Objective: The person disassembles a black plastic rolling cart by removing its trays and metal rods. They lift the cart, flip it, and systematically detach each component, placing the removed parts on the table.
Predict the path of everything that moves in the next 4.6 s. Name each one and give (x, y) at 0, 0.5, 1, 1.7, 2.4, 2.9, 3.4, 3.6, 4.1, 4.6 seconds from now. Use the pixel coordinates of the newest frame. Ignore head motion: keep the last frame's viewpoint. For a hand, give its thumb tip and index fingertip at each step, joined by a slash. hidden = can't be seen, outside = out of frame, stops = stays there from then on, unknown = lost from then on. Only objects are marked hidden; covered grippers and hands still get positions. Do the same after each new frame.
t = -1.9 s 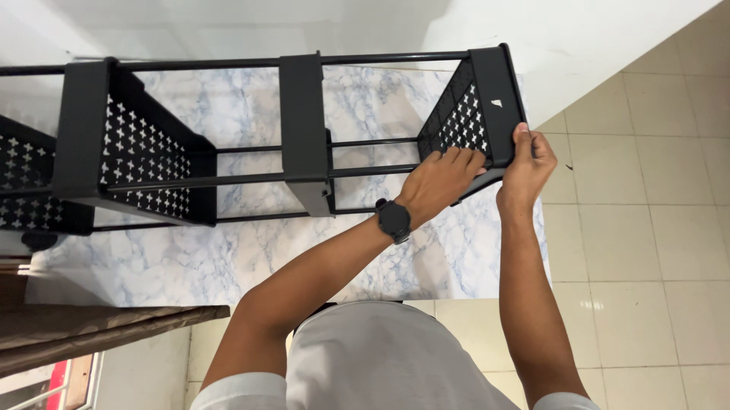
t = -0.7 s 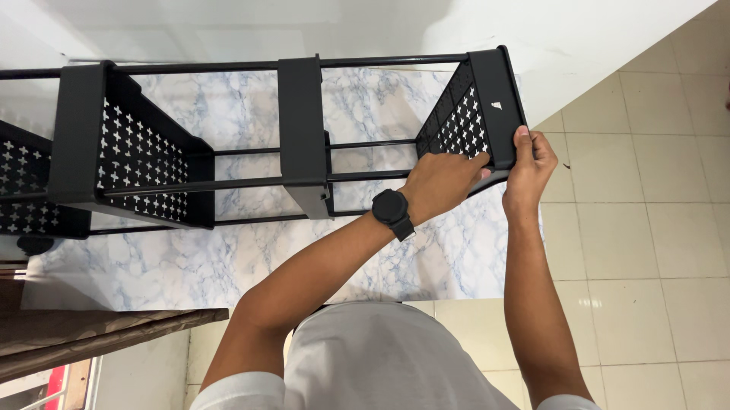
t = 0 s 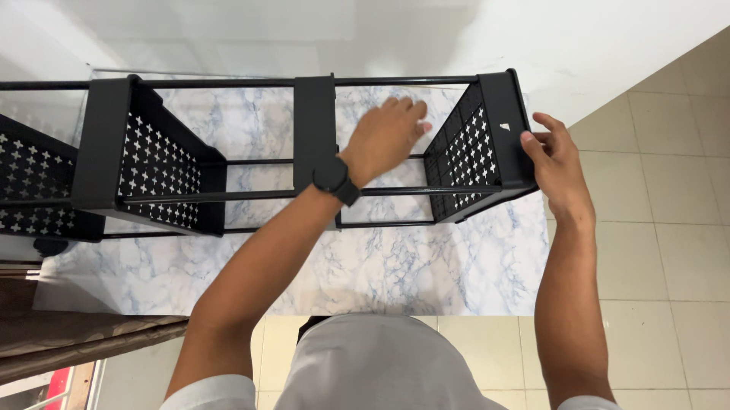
black plastic rolling cart: (226, 159) (218, 158) (216, 141) (214, 145) (214, 145) (217, 152) (205, 149) (217, 150) (205, 150) (215, 148)
black perforated plastic tray: (479, 147) (476, 154) (473, 149) (471, 152) (473, 153) (474, 152) (465, 155) (465, 155) (480, 155) (472, 155)
left hand: (428, 126)/(419, 119) (453, 90)/(454, 75) (459, 88)/(454, 78) (466, 85)/(448, 94) (462, 89)/(441, 85) (459, 86)/(434, 94) (370, 74)/(358, 78) (362, 80)/(347, 85) (349, 71)/(333, 83) (356, 77)/(337, 73)
right hand: (527, 136)/(537, 115) (481, 87)/(497, 63) (477, 85)/(489, 67) (480, 91)/(493, 76) (483, 88)/(496, 75) (483, 91)/(497, 76) (474, 92)/(486, 76) (462, 98)/(469, 79) (499, 94)/(505, 79) (478, 94)/(499, 74)

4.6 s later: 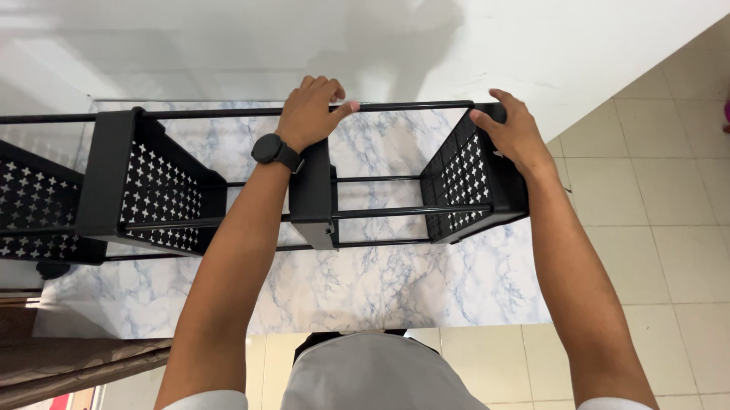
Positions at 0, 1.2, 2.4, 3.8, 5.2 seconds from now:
black plastic rolling cart: (222, 182) (210, 175) (255, 191) (254, 194) (256, 197)
black perforated plastic tray: (473, 174) (489, 167) (474, 162) (459, 161) (466, 168)
left hand: (356, 106)/(338, 103) (136, 158)/(75, 123) (205, 271)/(155, 281) (218, 274)/(157, 280) (207, 300)/(170, 300)
right hand: (476, 117)/(495, 95) (544, 109)/(546, 104) (533, 217)/(513, 207) (513, 209)/(496, 205) (521, 226)/(503, 221)

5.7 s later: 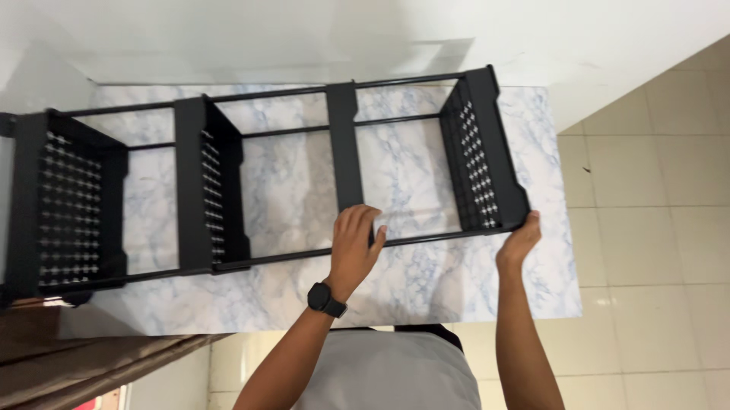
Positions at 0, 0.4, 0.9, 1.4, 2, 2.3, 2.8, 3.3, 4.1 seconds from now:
black plastic rolling cart: (268, 180) (259, 181) (255, 182) (256, 182) (260, 179) (257, 180) stops
black perforated plastic tray: (484, 154) (468, 156) (466, 165) (468, 173) (475, 171) stops
left hand: (383, 226)/(377, 210) (434, 245)/(423, 232) (426, 256)/(418, 248) (424, 253)/(416, 241) (431, 125)/(430, 112) (443, 104)/(445, 88) (456, 105)/(449, 88) (459, 105)/(445, 91) (468, 103)/(435, 100)
right hand: (536, 212)/(521, 206) (516, 218)/(495, 218) (509, 230)/(504, 244) (493, 221)/(486, 210) (480, 156)/(489, 141) (481, 157)/(488, 144) (481, 158)/(486, 145) (483, 158)/(487, 146) (489, 158)/(492, 147)

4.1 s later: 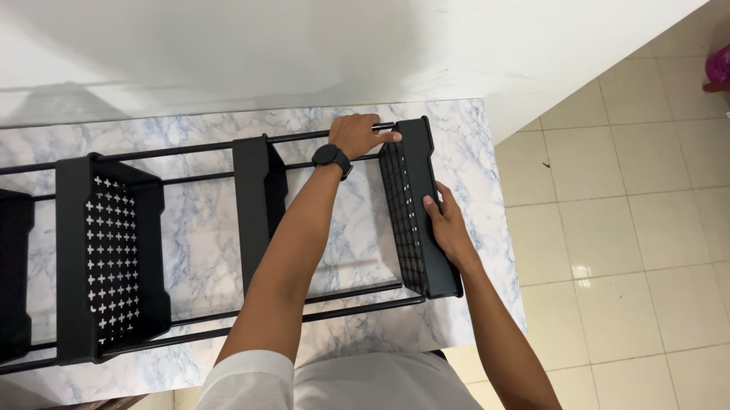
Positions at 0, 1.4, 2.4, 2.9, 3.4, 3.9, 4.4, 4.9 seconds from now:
black plastic rolling cart: (177, 243) (178, 244) (165, 255) (159, 253) (154, 252) (169, 256) (190, 250) (196, 259)
black perforated plastic tray: (419, 210) (417, 212) (416, 209) (417, 206) (425, 206) (448, 215) (475, 227) (470, 223)
left hand: (403, 141)/(373, 136) (369, 147)/(371, 132) (374, 168)/(363, 160) (372, 163)/(357, 165) (369, 165)/(357, 163) (354, 170)/(351, 163) (329, 212)/(321, 196) (310, 273)/(300, 257)
right hand: (427, 199)/(431, 184) (425, 198)/(424, 192) (424, 199)/(422, 191) (428, 197)/(424, 189) (431, 198)/(428, 191) (435, 219)/(448, 199) (436, 232)/(446, 213) (425, 231)/(434, 210)

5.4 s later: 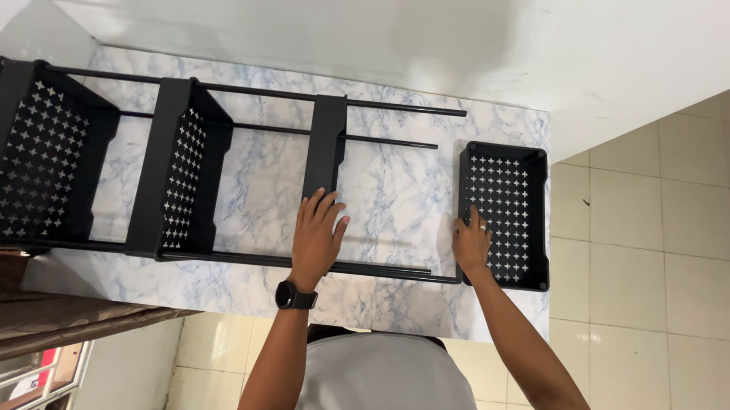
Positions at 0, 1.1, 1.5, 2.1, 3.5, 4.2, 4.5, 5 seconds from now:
black plastic rolling cart: (245, 177) (232, 179) (229, 174) (224, 174) (222, 167) (246, 154) (247, 150) (234, 148)
left hand: (347, 219)/(342, 207) (294, 215)/(297, 203) (154, 186)/(133, 171) (162, 192)/(134, 173) (200, 239)/(158, 238) (226, 223)/(189, 223) (226, 219)/(191, 219) (214, 220)/(171, 222)
right hand: (455, 235)/(456, 223) (438, 198)/(437, 194) (383, 180)/(403, 162) (317, 172)/(313, 186) (346, 204)/(349, 209) (355, 205)/(357, 201) (354, 202)/(356, 199) (342, 206)/(347, 191)

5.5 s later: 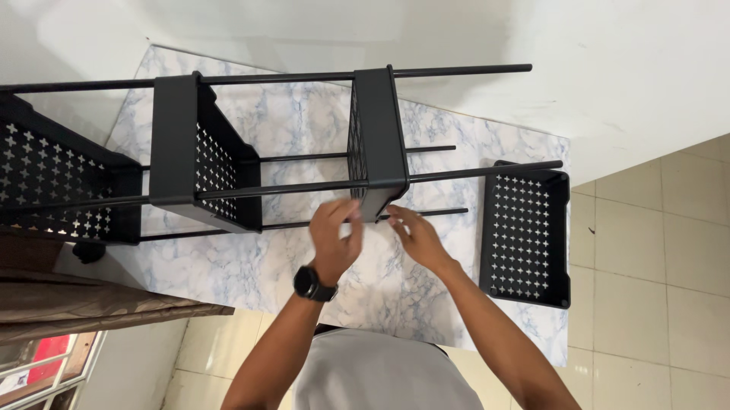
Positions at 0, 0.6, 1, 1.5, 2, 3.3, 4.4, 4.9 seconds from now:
left hand: (356, 209)/(355, 202) (419, 156)/(414, 143) (413, 160)/(408, 140) (119, 199)/(71, 210) (96, 189)/(100, 182) (82, 189)/(88, 186) (391, 192)/(397, 134) (392, 191)/(396, 135)
right hand: (392, 221)/(391, 208) (438, 186)/(440, 172) (427, 182)/(430, 171) (424, 180)/(425, 171) (431, 162)/(433, 153) (427, 176)/(426, 168) (424, 177)/(422, 162) (421, 180)/(418, 162)

